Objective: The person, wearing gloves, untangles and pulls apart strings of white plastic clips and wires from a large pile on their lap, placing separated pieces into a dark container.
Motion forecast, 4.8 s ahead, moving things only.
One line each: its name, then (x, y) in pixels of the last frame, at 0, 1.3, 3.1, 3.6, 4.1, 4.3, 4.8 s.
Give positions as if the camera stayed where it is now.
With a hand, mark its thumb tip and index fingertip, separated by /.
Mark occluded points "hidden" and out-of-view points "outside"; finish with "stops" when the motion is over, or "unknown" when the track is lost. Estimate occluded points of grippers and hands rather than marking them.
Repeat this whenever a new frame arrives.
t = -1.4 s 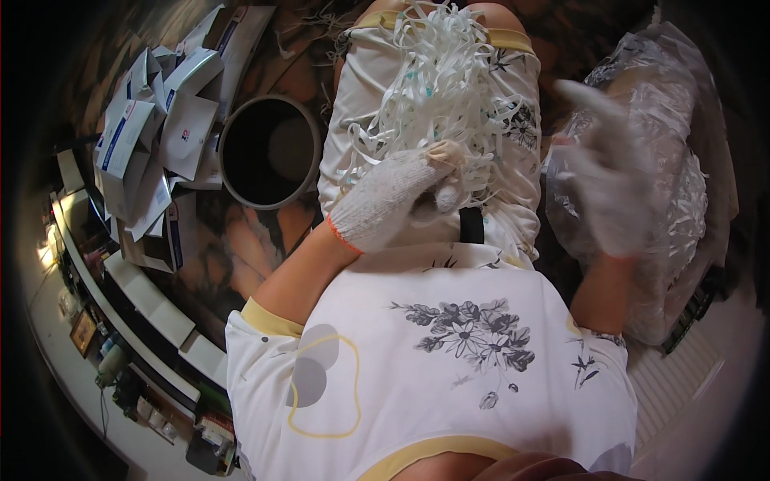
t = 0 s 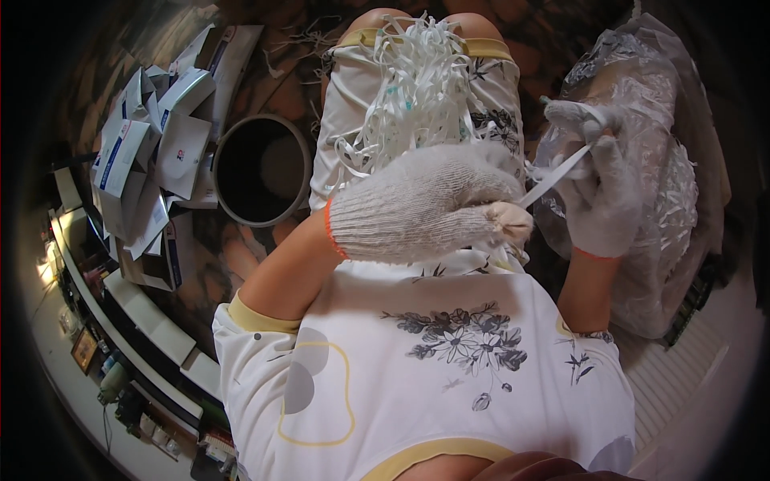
small bunch of white strips: (563, 166) (469, 183) (486, 180) (570, 182) (719, 214) hidden hidden
left hand: (511, 223)/(504, 214) (418, 145)/(440, 165) (468, 192)/(473, 200) (428, 229)/(440, 215) (268, 161)/(267, 155) (276, 166)/(263, 154) (329, 161)/(321, 135)
right hand: (608, 134)/(593, 122) (465, 185)/(458, 149) (492, 187)/(482, 173) (602, 159)/(612, 136) (754, 204)/(753, 206) (721, 199)/(721, 187) (603, 122)/(597, 94)

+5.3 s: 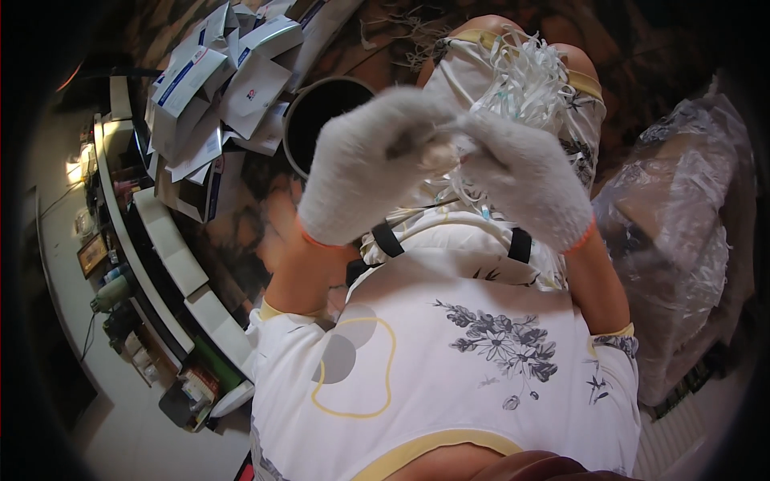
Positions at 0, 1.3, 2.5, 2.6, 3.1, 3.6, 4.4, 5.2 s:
small bunch of white strips: (457, 150) (704, 217) (563, 220) (615, 209) (556, 213) (736, 296) hidden hidden
left hand: (446, 152)/(449, 118) (438, 234)/(427, 241) (546, 138)/(555, 163) (519, 125)/(530, 162) (539, 213)/(545, 202) (414, 124)/(433, 116) (372, 97)/(370, 109) (539, 151)/(558, 97)
right hand: (460, 167)/(451, 128) (712, 213)/(707, 225) (562, 252)/(570, 242) (636, 236)/(630, 226) (557, 238)/(555, 234) (749, 321)/(750, 308) (678, 228)/(686, 205) (611, 168)/(611, 154)

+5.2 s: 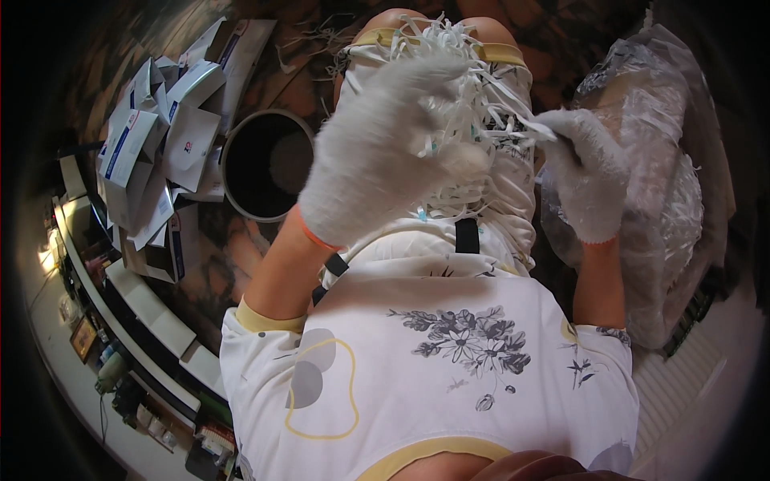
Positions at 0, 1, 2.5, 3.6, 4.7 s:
small bunch of white strips: (527, 123) (543, 203) hidden hidden hidden
small bunch of white strips: hidden hidden hidden (546, 174) (589, 181)
left hand: (460, 141)/(466, 79) (492, 231)/(490, 231) (287, 134)/(297, 123) (510, 171)/(538, 136) (482, 167)/(500, 112)
right hand: (548, 136)/(544, 121) (627, 134)/(615, 172) (729, 212)/(738, 200) (540, 179)/(540, 169) (716, 256)/(717, 192)

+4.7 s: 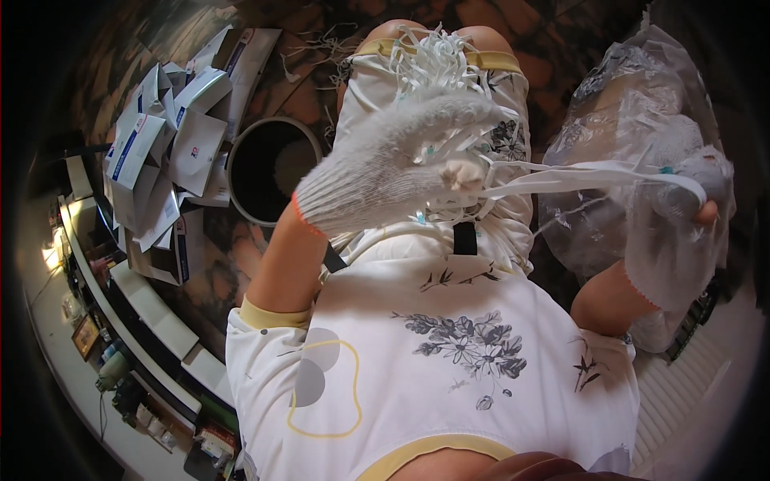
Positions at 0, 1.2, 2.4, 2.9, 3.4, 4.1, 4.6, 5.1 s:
small bunch of white strips: (577, 178) (502, 162) (514, 160) (543, 204) (639, 190) hidden hidden hidden
small bunch of white strips: hidden hidden hidden hidden hidden (506, 151) (549, 193) (578, 181)
left hand: (475, 169)/(492, 116) (472, 184)/(467, 177) (443, 170)/(468, 186) (433, 166)/(472, 183) (419, 172)/(441, 187) (436, 182)/(445, 138) (501, 217)/(505, 207) (430, 229)/(418, 239)
right hand: (710, 245)/(707, 180) (516, 169)/(514, 170) (609, 75)/(612, 137) (699, 142)/(697, 186) (745, 173)/(725, 176) (526, 176)/(529, 175) (606, 168)/(585, 153) (692, 161)/(687, 147)

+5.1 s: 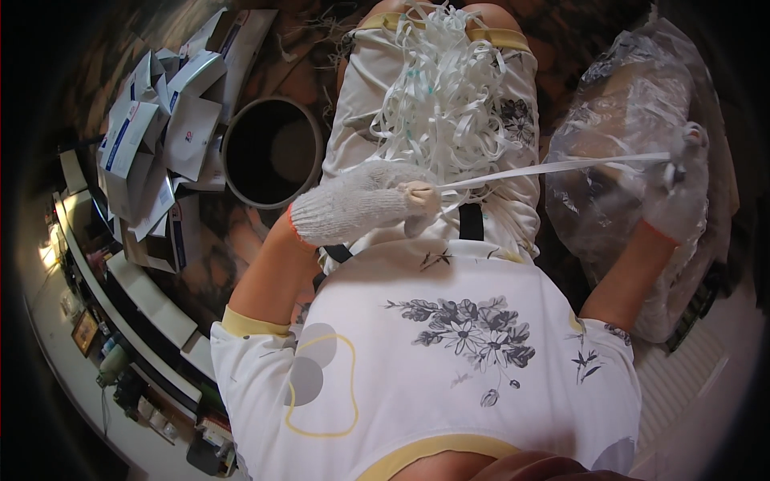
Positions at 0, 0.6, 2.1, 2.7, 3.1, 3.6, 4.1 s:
small bunch of white strips: (590, 164) (547, 141) hidden hidden hidden hidden hidden
small bunch of white strips: hidden hidden hidden hidden hidden (578, 146) (528, 131)
left hand: (437, 208)/(423, 219) (487, 202)/(487, 205) (278, 117)/(298, 108) (297, 136)/(295, 135) (310, 113)/(311, 110) (543, 156)/(557, 117) (491, 166)/(493, 171)
right hand: (701, 152)/(697, 139) (591, 128)/(554, 123) unknown

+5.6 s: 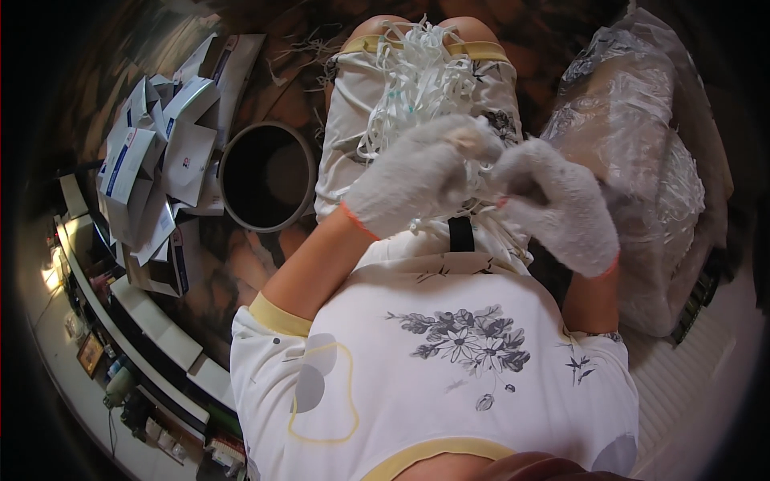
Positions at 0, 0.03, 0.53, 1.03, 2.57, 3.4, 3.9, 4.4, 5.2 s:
small bunch of white strips: (481, 186) (480, 187) (485, 206) (514, 192) (455, 197) (580, 147) (687, 91) hidden hidden
left hand: (472, 138)/(482, 156) (478, 146)/(487, 161) (476, 187)/(483, 193) (478, 203)/(478, 226) (428, 147)/(463, 152) (470, 215)/(455, 233) (418, 193)/(421, 213) (250, 150)/(260, 141) (311, 106)/(324, 119)
right hand: (507, 195)/(511, 175) (500, 192)/(504, 171) (481, 203)/(467, 154) (577, 108)/(578, 147) (472, 181)/(459, 161) (670, 107)/(666, 105) (703, 112)/(707, 119) unknown

